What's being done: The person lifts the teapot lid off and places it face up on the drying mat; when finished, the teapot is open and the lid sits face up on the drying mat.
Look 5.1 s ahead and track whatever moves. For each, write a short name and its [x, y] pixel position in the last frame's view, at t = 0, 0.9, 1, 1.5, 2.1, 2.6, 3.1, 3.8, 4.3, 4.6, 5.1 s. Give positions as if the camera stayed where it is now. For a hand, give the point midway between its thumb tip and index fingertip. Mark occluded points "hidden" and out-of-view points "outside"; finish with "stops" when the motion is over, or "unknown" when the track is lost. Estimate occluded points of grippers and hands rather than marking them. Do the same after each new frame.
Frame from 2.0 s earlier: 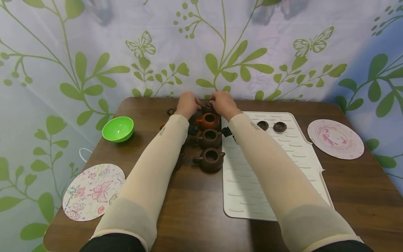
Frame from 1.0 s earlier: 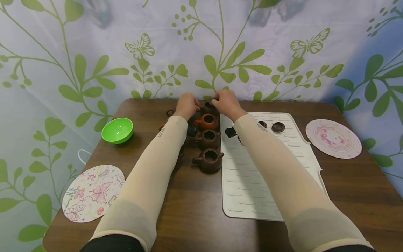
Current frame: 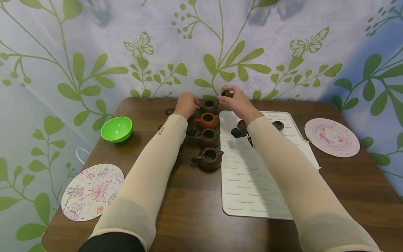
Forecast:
dark brown teapot lid: [227, 94] [250, 109] [251, 111] [251, 116] [252, 119] stops
left hand: [201, 105] [201, 105] [201, 105] [201, 105] [201, 105] [201, 105] [201, 105] [198, 99] [163, 121] [155, 145] [156, 153]
right hand: [225, 92] [249, 110] [250, 112] [251, 116] [253, 114] [254, 113] [254, 109] [250, 109] [219, 115] [182, 140] [164, 153]

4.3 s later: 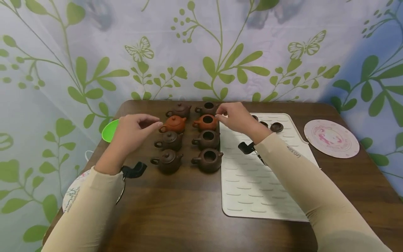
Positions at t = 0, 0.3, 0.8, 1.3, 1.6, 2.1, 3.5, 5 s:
dark brown teapot lid: [167, 157] [167, 157] [167, 157] [167, 154] [167, 155] [166, 155] [166, 154] [167, 141]
left hand: [163, 123] [156, 147] [156, 155] [159, 157] stops
right hand: [219, 117] [181, 142] [164, 155] [166, 156] [167, 157] [166, 156] [164, 155] [169, 133]

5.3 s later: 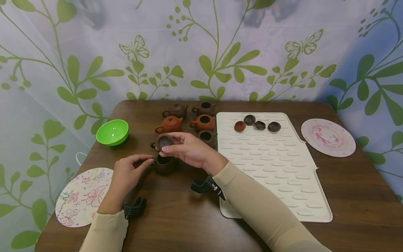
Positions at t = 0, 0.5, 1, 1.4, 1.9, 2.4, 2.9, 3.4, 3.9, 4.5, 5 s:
dark brown teapot lid: [165, 143] [167, 141] [175, 133] [224, 120] [254, 132] [252, 137] stops
left hand: [154, 160] [154, 160] [155, 160] [155, 160] [155, 160] [155, 160] [155, 160] [155, 159] [156, 158] [149, 142] [156, 142]
right hand: [165, 144] [165, 140] [174, 132] [225, 119] [253, 131] [251, 136] [256, 130] [258, 126] [245, 127] [203, 132] [174, 136]

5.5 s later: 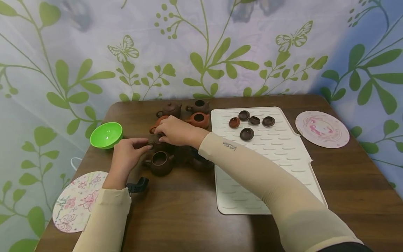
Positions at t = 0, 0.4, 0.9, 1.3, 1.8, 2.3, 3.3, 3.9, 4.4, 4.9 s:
dark brown teapot lid: [160, 138] [160, 139] [160, 139] [160, 139] [159, 137] [160, 135] [180, 122] [224, 116] [264, 122] [266, 132]
right hand: [160, 138] [161, 138] [160, 139] [160, 138] [160, 134] [159, 131] [178, 120] [221, 117] [261, 123] [265, 132]

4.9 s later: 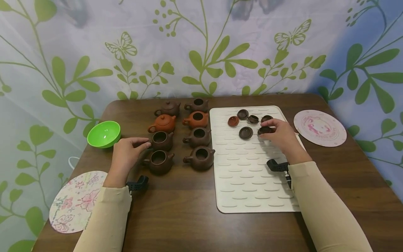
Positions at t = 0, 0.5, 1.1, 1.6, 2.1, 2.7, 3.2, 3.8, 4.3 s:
left hand: [151, 142] [151, 142] [151, 142] [150, 140] [152, 127] [156, 128] stops
right hand: [264, 130] [264, 130] [268, 128] [268, 124] [241, 117] [170, 123] [159, 120] [162, 119] [163, 118]

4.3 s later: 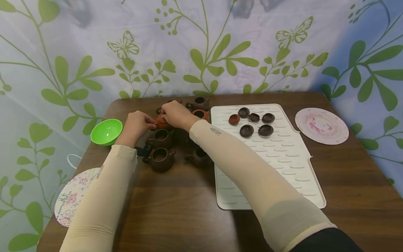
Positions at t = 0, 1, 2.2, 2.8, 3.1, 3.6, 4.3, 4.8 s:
orange-red teapot lid: [163, 118] [164, 114] [198, 110] [235, 121] [240, 128] [233, 129] [229, 129] [228, 131]
right hand: [164, 117] [167, 109] [198, 109] [234, 120] [239, 127] [231, 128] stops

